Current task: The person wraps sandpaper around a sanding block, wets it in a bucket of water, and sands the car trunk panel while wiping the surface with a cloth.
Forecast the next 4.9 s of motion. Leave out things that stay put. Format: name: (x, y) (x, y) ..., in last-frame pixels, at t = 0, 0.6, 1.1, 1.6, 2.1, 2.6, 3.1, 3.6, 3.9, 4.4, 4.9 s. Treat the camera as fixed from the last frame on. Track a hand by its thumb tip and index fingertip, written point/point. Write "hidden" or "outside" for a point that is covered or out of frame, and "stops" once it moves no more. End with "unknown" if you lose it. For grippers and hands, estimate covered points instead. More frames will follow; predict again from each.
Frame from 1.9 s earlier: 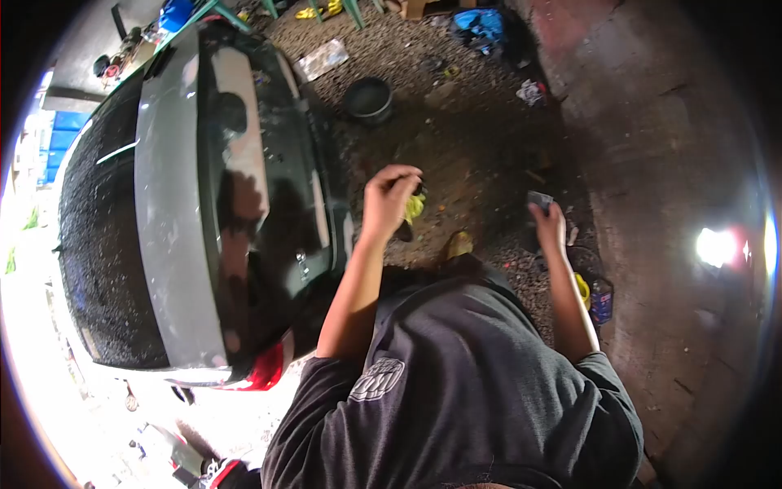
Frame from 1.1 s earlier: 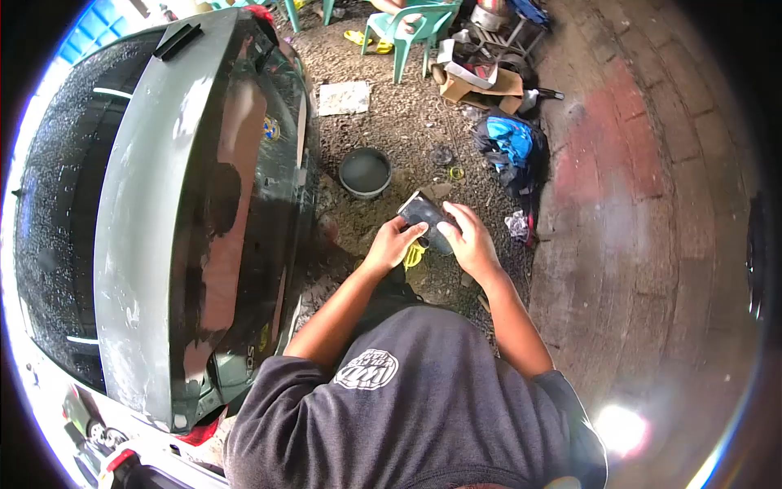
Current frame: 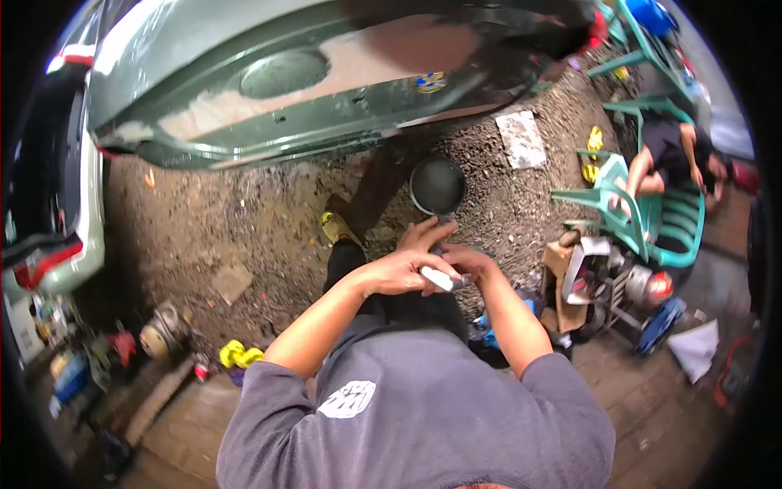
sanding block wrapped in dark sandpaper: (440, 278) (421, 219) (390, 234) (345, 250) (210, 217) (135, 152) (134, 147) stops
yellow and dark gray cloth: (407, 229) (441, 209) (458, 206) (478, 204) (462, 114) (111, 99) (98, 111) stops
left hand: (434, 292)/(457, 277) (419, 229)/(421, 223) (391, 235)/(391, 235) (347, 251)/(342, 247) (208, 213)/(214, 206) (133, 146)/(136, 147) (130, 142)/(138, 148) (124, 146)/(133, 152) (125, 144)/(132, 149) (122, 141)/(129, 146) (126, 141)/(135, 148)
right hand: (442, 261)/(416, 252) (436, 205)/(439, 197) (435, 200)/(437, 197) (470, 197)/(469, 192) (455, 105)/(442, 72) (95, 104)/(92, 90) (86, 110)/(85, 105) (86, 108)/(87, 105) (88, 110)/(88, 110) (93, 103)/(93, 106) (86, 108)/(88, 107)

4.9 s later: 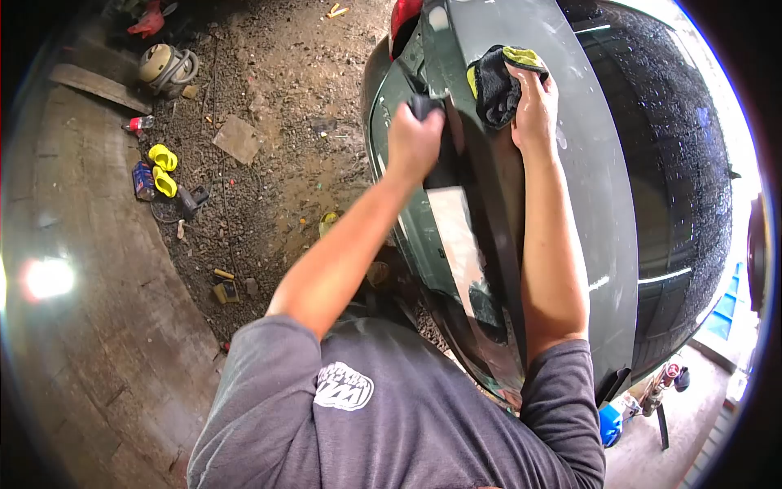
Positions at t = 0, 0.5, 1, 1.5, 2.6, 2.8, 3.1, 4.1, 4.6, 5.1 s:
sanding block wrapped in dark sandpaper: (426, 109) (415, 91) (424, 114) (417, 84) (426, 106) (416, 81) (419, 81) (428, 88) (422, 87) (432, 114)
left hand: (437, 111)/(422, 113) (426, 88)/(412, 90) (433, 111)/(420, 110) (427, 86)/(410, 84) (434, 102)/(418, 99) (427, 84)/(414, 86) (429, 79)/(418, 83) (436, 90)/(420, 90) (434, 81)/(421, 86) (441, 114)/(425, 114)

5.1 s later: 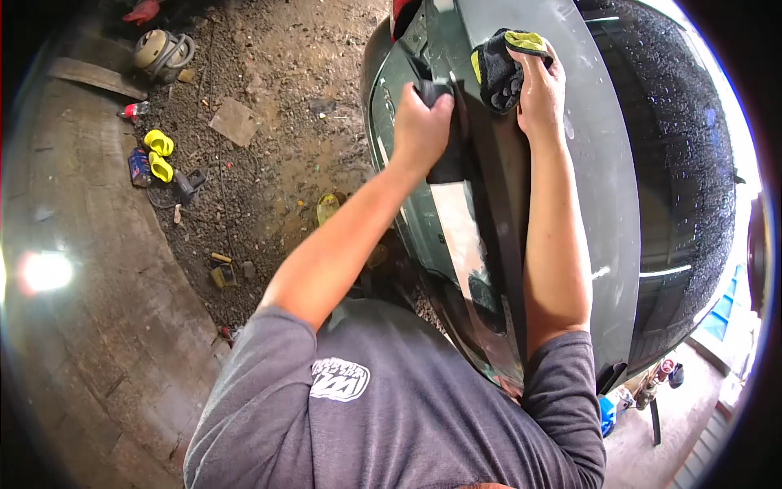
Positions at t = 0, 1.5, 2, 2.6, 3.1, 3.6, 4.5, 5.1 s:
sanding block wrapped in dark sandpaper: (435, 97) (417, 63) (422, 92) (420, 79) (418, 68) (419, 77) (421, 87) (430, 117)
left hand: (445, 97)/(427, 97) (429, 64)/(409, 60) (432, 90)/(415, 85) (431, 83)/(414, 72) (431, 69)/(411, 57) (430, 80)/(412, 70) (432, 90)/(415, 81) (441, 113)/(421, 105)

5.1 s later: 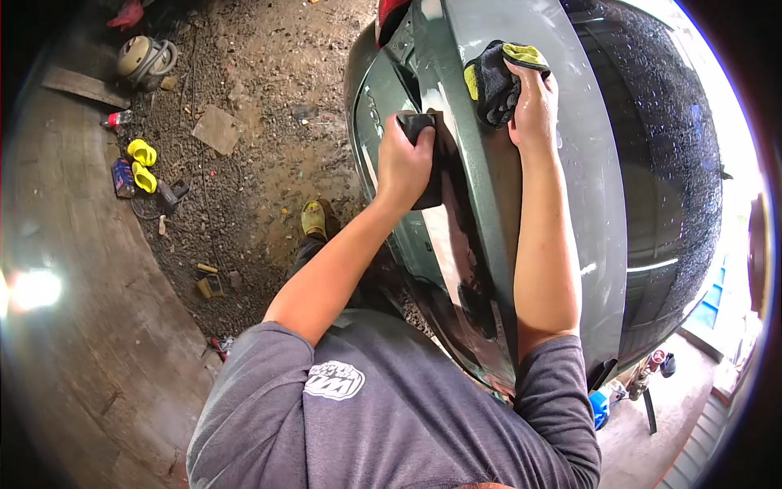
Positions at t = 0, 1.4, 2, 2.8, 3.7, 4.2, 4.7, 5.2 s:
sanding block wrapped in dark sandpaper: (418, 128) (418, 83) (424, 99) (407, 66) (258, 266) (239, 350) (228, 332) (232, 349)
yellow and dark gray cloth: (499, 79) (494, 81) (493, 81) (495, 78) (543, 62) stops
left hand: (429, 124)/(408, 117) (429, 81)/(412, 82) (437, 97)/(418, 97) (417, 66)/(397, 65) (257, 249)/(249, 248) (242, 346)/(239, 345) (229, 331)/(226, 328) (234, 349)/(232, 347)
right hand: (513, 59)/(507, 54) (504, 54)/(499, 51) (509, 53)/(503, 48) (511, 51)/(504, 46) (545, 75)/(591, 69) (413, 130)/(421, 75) unknown

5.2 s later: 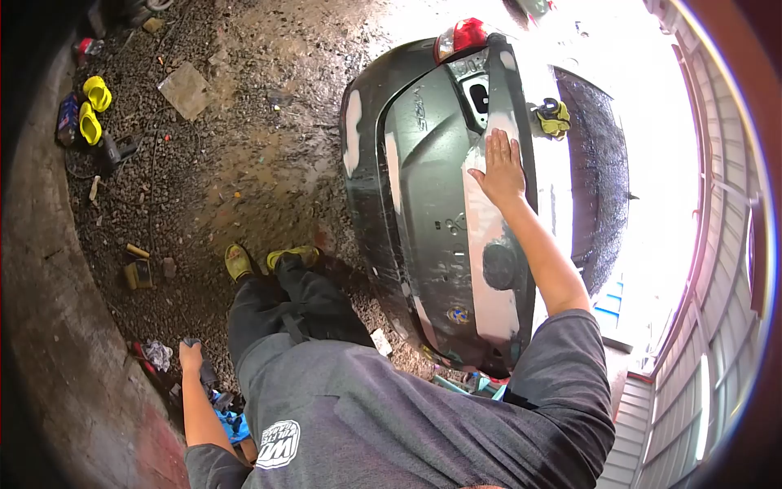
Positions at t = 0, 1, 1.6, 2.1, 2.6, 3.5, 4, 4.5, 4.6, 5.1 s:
sanding block wrapped in dark sandpaper: (192, 345) (199, 335) (166, 293) (305, 99) (403, 8) outside (487, 54) (496, 146) (503, 154) (509, 166)
yellow and dark gray cloth: (552, 117) (552, 117) (552, 117) (552, 117) (552, 117) (552, 117) (552, 117) (538, 135) (535, 138) (545, 149)
left hand: (197, 344)/(191, 343) (204, 332)/(197, 331) (168, 282)/(164, 274) (321, 87)/(310, 76) outside outside (521, 52)/(537, 64) (525, 123)/(543, 142) (525, 126)/(539, 139) (546, 146)/(549, 152)
right hand: (472, 168)/(491, 136) (478, 144)/(498, 117) (469, 198)/(494, 180) (321, 108)/(322, 97) (418, 8)/(415, 12) outside (492, 51)/(487, 58) (502, 143)/(490, 146) (509, 148)/(495, 150) (516, 159)/(496, 162)

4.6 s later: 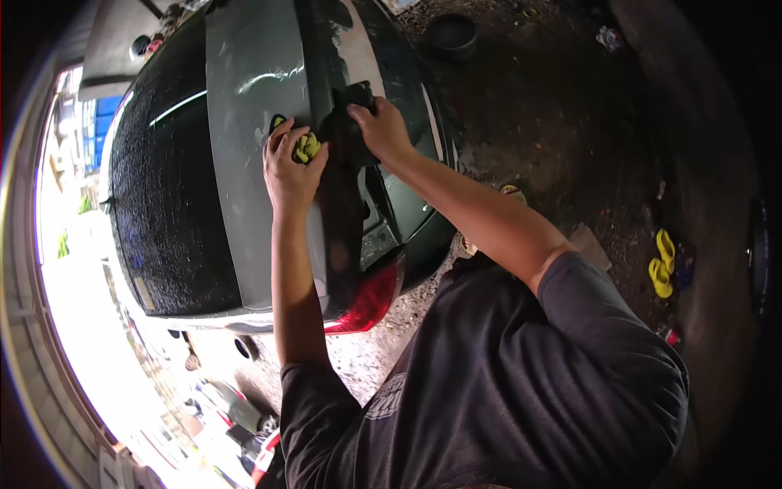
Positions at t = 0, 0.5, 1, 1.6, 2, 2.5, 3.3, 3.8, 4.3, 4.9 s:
sanding block wrapped in dark sandpaper: (356, 104) (351, 88) (351, 113) (351, 106) (353, 86) (353, 100) (352, 111) (358, 123) (354, 89) (357, 124)
yellow and dark gray cloth: (298, 143) (291, 123) (296, 116) stops
left hand: (322, 147)/(304, 129) (299, 114)/(297, 105) (293, 103)/(297, 99) stops
right hand: (351, 109)/(360, 114) (344, 95)/(363, 97) (343, 115)/(361, 121) (341, 109)/(362, 118) (349, 90)/(367, 99) (343, 106)/(364, 114) (347, 112)/(366, 119) (353, 129)/(369, 137) (346, 96)/(368, 104) (350, 133)/(368, 139)

